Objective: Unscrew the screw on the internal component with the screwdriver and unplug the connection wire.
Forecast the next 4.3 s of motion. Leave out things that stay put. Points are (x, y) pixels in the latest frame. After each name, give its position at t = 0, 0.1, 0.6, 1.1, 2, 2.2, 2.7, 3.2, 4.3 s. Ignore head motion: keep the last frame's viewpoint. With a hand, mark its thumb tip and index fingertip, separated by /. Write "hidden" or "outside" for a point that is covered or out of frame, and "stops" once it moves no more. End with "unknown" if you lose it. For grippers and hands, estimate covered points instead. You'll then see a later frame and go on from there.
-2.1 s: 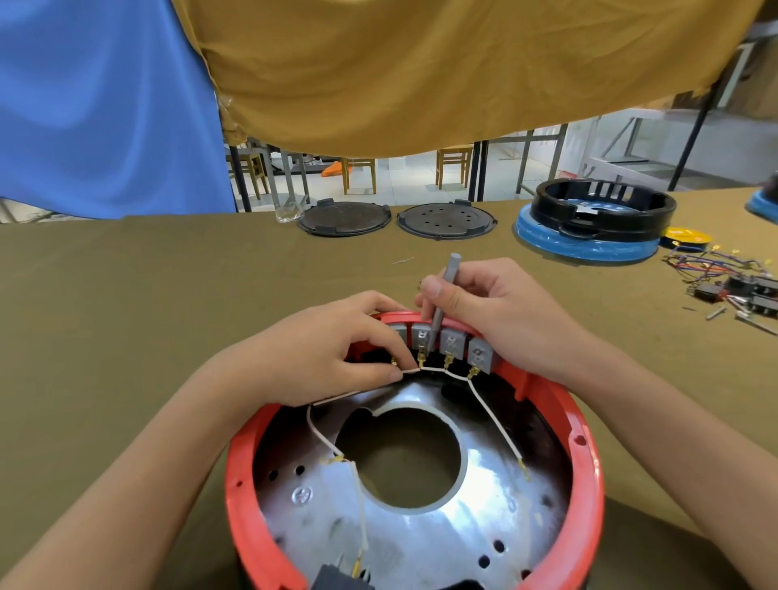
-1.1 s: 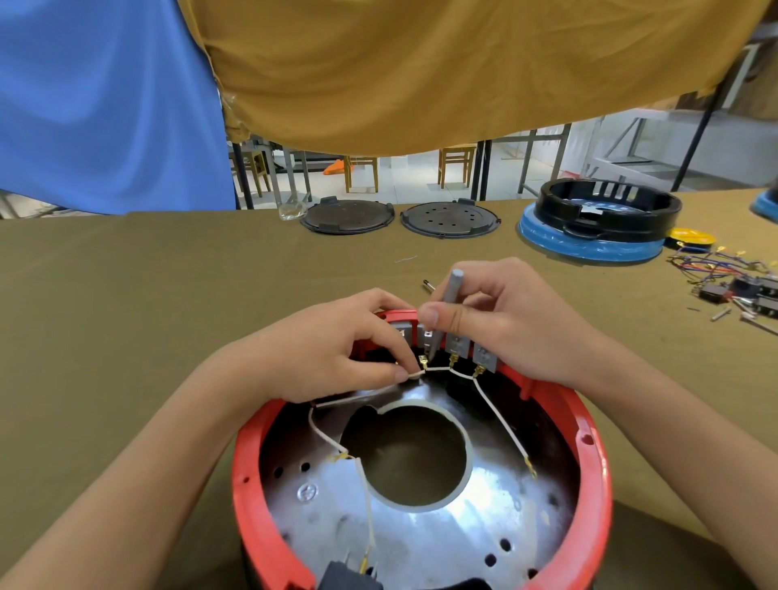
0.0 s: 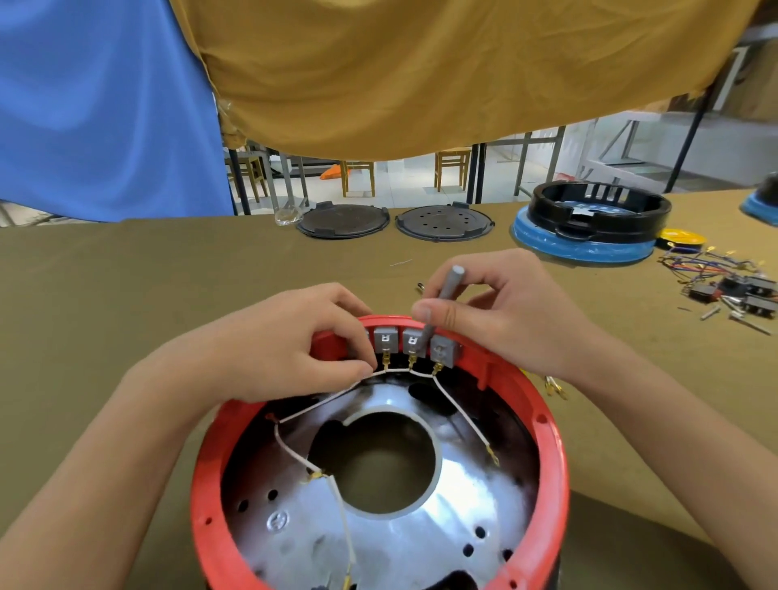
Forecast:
gray metal screwdriver tool: (439, 305) (439, 308) (449, 306) (445, 309) (439, 312) (440, 332) (438, 310) (443, 313) (438, 321)
red-rimmed round cooker base with wiring: (381, 471) (381, 472) (395, 463) stops
left hand: (371, 371)/(384, 372) (382, 374)/(395, 369) (391, 373)/(406, 370) (393, 370)/(412, 366) (394, 369)/(413, 367) (392, 373)/(411, 369) stops
right hand: (411, 305)/(424, 314) (409, 316)/(420, 319) (419, 320)/(427, 322) (414, 293)/(449, 322) (401, 306)/(425, 330) (403, 336)/(433, 348) (405, 286)/(447, 317) (405, 282)/(425, 336) (398, 297)/(431, 322)

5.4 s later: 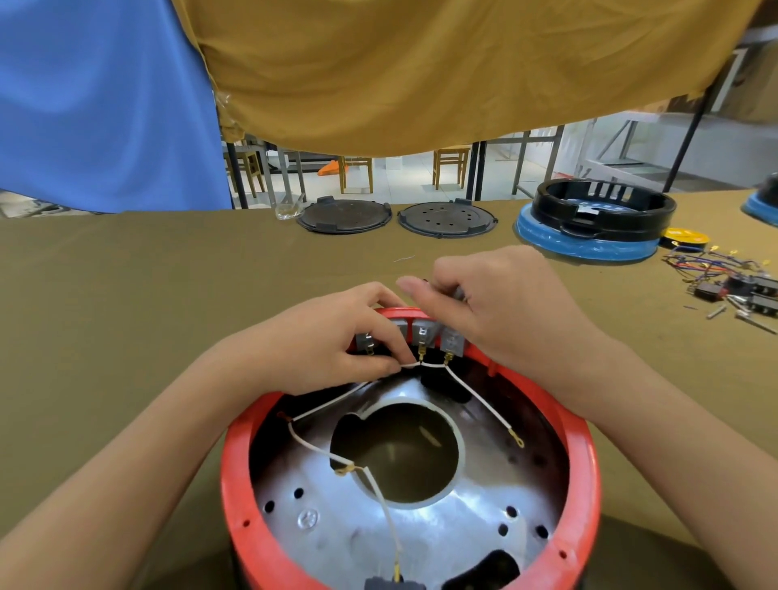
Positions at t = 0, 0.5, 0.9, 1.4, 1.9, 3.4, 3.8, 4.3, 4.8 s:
gray metal screwdriver tool: (455, 302) (460, 318) (458, 313) (453, 307) (452, 310) (458, 299) (454, 306) (449, 313) (450, 313)
right hand: (398, 279)/(444, 312) (434, 327)/(453, 330) (424, 317)/(446, 326) (437, 246)/(441, 308) (432, 241)/(444, 308) (413, 274)/(467, 311) (396, 309)/(456, 336) (417, 265)/(444, 316) (395, 305)/(457, 323)

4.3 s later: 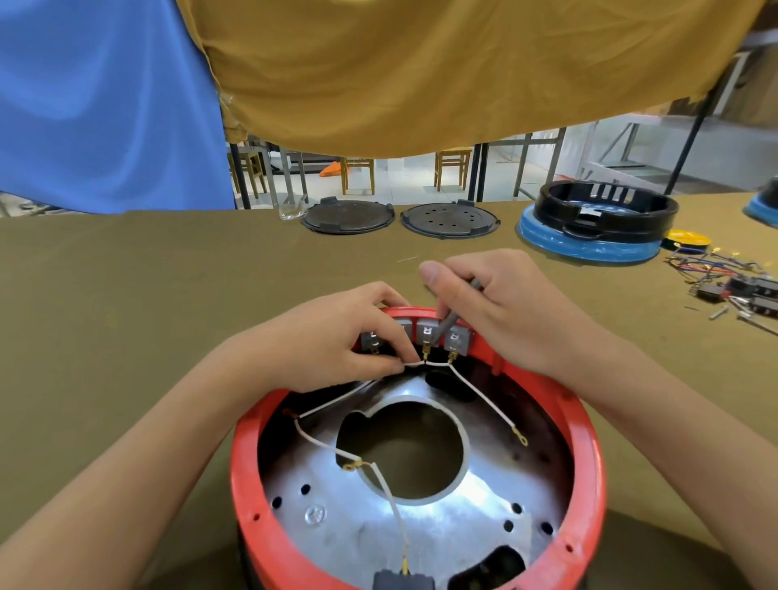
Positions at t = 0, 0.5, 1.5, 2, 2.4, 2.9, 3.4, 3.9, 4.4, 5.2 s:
right hand: (423, 264)/(449, 315) (401, 303)/(462, 321) (403, 304)/(446, 330) (419, 268)/(444, 319) (422, 261)/(431, 314) (425, 259)/(436, 321) (415, 293)/(454, 317) (434, 305)/(450, 319) (433, 264)/(450, 316) (409, 306)/(468, 321)

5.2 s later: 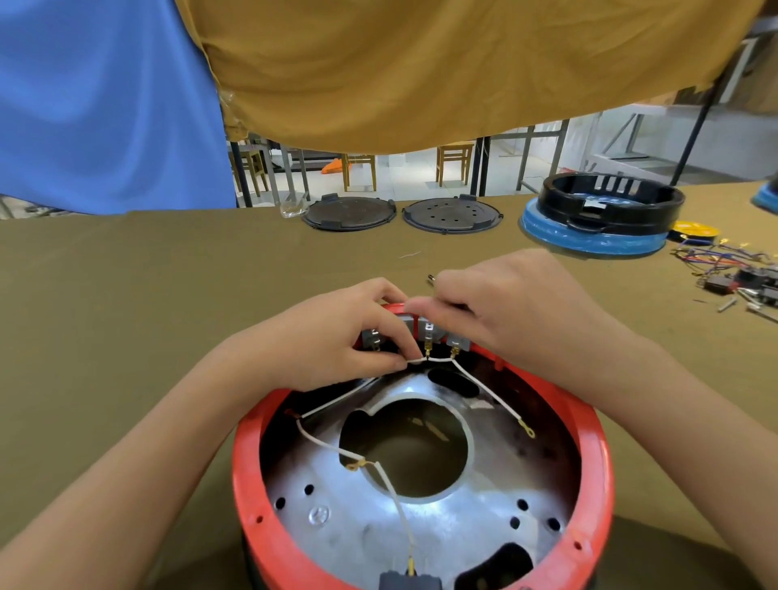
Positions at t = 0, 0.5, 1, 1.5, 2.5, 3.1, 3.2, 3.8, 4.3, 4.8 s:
gray metal screwdriver tool: (465, 308) (466, 308) (452, 318) (457, 309) (459, 311) (453, 314) (455, 313) (459, 302) stops
right hand: (411, 302)/(471, 316) (438, 262)/(487, 303) (410, 269)/(462, 305) (415, 284)/(456, 300) (417, 277)/(481, 303) (406, 296)/(470, 310) (407, 299)/(464, 309) (419, 253)/(487, 293) (423, 244)/(487, 281) (419, 259)/(480, 297)

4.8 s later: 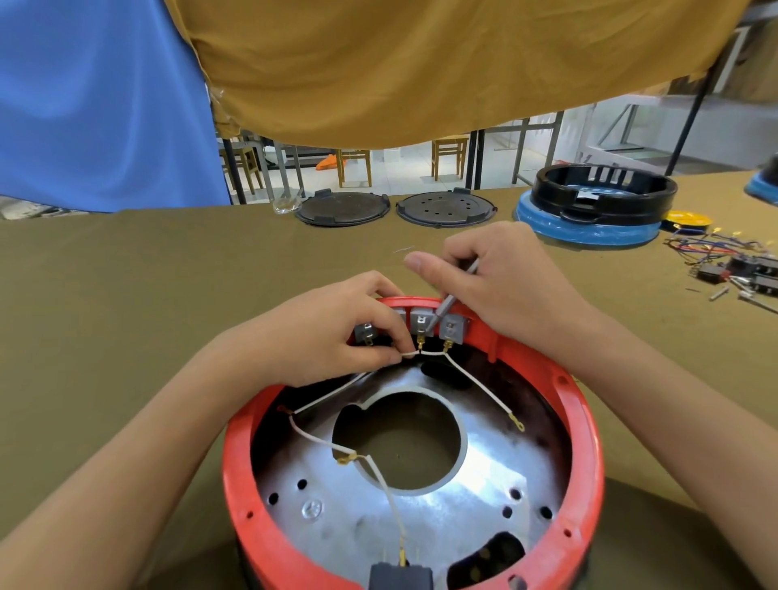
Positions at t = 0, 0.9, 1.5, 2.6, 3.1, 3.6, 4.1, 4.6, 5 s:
gray metal screwdriver tool: (452, 296) (458, 297) (455, 298) (447, 306) (451, 298) (454, 298) (452, 301) (471, 301) (449, 313)
red-rimmed round cooker base with wiring: (413, 449) (414, 450) (407, 455) (416, 455) (415, 455) (414, 453) (414, 453) (391, 443) (391, 443)
left hand: (404, 361)/(419, 359) (410, 366)/(418, 364) (421, 360)/(412, 365) (420, 360)/(416, 360) (424, 361)/(419, 361) (422, 358)/(415, 359) (421, 363)/(416, 363) (395, 352)/(387, 355) (398, 358)/(413, 352)
right hand: (409, 252)/(471, 289) (426, 244)/(478, 290) (420, 249)/(483, 287) (405, 266)/(469, 293) (414, 241)/(476, 282) (399, 290)/(470, 304) (412, 250)/(477, 291) (428, 254)/(487, 289) (405, 291)/(465, 306)

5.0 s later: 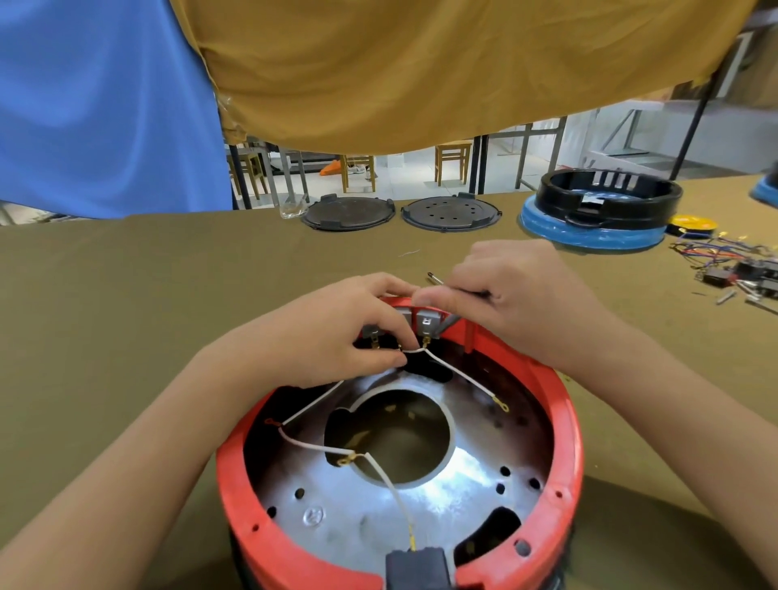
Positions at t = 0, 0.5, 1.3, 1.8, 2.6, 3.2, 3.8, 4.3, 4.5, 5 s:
gray metal screwdriver tool: (457, 315) (464, 310) (451, 308) (456, 310) (447, 314) (453, 316) (453, 302) (459, 297) (462, 299) (453, 303)
left hand: (406, 360)/(421, 354) (405, 358)/(424, 355) (408, 359)/(427, 355) (407, 359)/(424, 354) (407, 362)/(424, 355) (405, 359)/(422, 354) (406, 359)/(420, 354) (406, 359)/(424, 356) (407, 358)/(424, 355) (380, 359)/(412, 359)
right hand: (414, 293)/(473, 308) (434, 325)/(436, 327) (404, 272)/(462, 303) (418, 277)/(468, 304) (398, 289)/(463, 314) (416, 285)/(477, 309) (412, 260)/(470, 295) (419, 257)/(464, 296) (425, 262)/(458, 292) (399, 328)/(429, 321)

